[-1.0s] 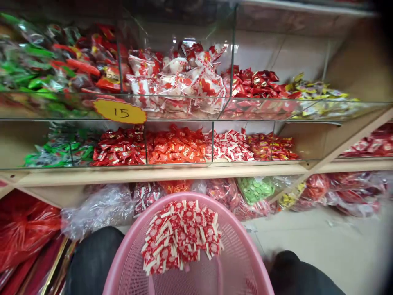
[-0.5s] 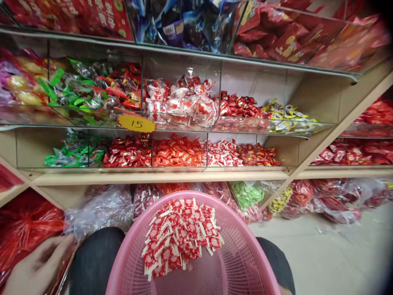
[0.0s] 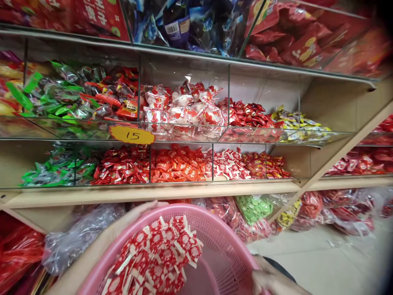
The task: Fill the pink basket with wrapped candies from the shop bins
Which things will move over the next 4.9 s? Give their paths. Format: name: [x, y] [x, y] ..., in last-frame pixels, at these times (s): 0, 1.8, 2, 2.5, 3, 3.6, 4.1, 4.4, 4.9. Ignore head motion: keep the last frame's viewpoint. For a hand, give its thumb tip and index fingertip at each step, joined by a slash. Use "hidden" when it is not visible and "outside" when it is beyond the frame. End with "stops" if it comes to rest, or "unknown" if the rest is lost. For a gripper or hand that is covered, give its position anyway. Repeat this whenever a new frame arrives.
pink plastic basket: [175, 258] [183, 232] [185, 230] [184, 230] [179, 234] [181, 241] [180, 254] stops
orange-red wrapped candy: hidden hidden hidden hidden hidden hidden hidden [189, 204] [191, 236]
left hand: [157, 202]/[167, 202] [163, 211]/[170, 206] [166, 211]/[172, 206] [165, 211]/[172, 207] stops

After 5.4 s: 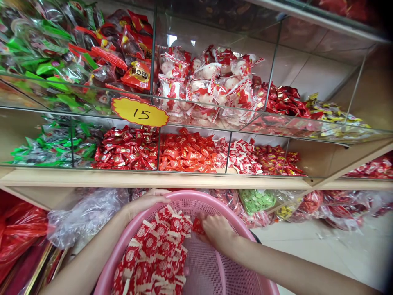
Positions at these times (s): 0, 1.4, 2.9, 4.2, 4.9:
pink plastic basket: [187, 249] [187, 244] [188, 240] [180, 255] [183, 257]
orange-red wrapped candy: [198, 225] [194, 232] stops
left hand: [171, 201]/[176, 194] [170, 202]/[178, 196] [173, 201]/[179, 195] [165, 203]/[172, 196] [166, 207]/[171, 201]
right hand: [200, 237]/[202, 219] [199, 217]/[200, 205] [198, 162]/[192, 154] [199, 218]/[192, 210] [194, 221]/[190, 210]

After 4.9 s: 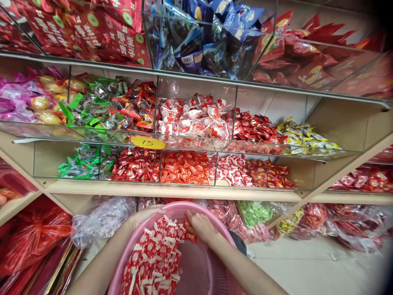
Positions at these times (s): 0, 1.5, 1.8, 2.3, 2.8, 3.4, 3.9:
pink plastic basket: [178, 254] [177, 241] [177, 241] [177, 243] [178, 250] [177, 256] [177, 258]
right hand: [190, 227]/[188, 216] [187, 172]/[185, 164] [194, 178]/[190, 172] [185, 180]/[186, 175] [183, 179]/[183, 175] [183, 179]/[185, 176] [184, 219]/[184, 217]

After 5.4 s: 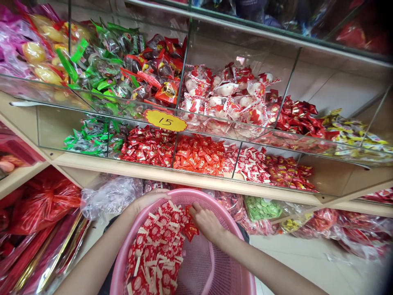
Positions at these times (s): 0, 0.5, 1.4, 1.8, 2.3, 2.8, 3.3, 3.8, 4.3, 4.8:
pink plastic basket: [184, 246] [184, 247] [184, 246] [184, 247] [183, 244] [183, 239] [184, 233] stops
small handful of orange-red wrapped candies: [191, 226] [191, 227] [191, 226] [188, 234] [188, 231] stops
right hand: [195, 218]/[191, 216] [197, 216]/[193, 211] [198, 232]/[195, 218] [189, 241]/[193, 235] [193, 234]/[194, 232] [208, 172]/[199, 168] [200, 172]/[199, 172] [216, 154]/[215, 149] [215, 160]/[215, 156] [210, 155]/[214, 151]

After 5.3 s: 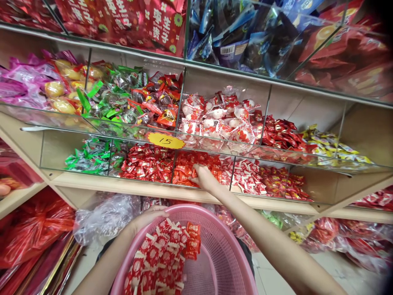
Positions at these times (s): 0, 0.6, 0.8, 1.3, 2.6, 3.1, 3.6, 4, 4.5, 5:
pink plastic basket: [185, 254] [186, 262] [185, 266] [185, 266] [185, 268] [186, 268] [186, 268] [186, 269] [186, 269] [186, 263]
handful of orange-red wrapped candies: hidden hidden [191, 175] [200, 181] [193, 229] [195, 233] [197, 233] [209, 253] [207, 249] [203, 243]
right hand: [190, 178]/[193, 174] [189, 179]/[191, 174] [189, 180]/[190, 175] [194, 186]/[196, 184] [198, 225]/[193, 224] [198, 241]/[197, 236] [202, 239]/[199, 231] [213, 259]/[212, 256] [215, 252]/[211, 252] [208, 221]/[211, 220]

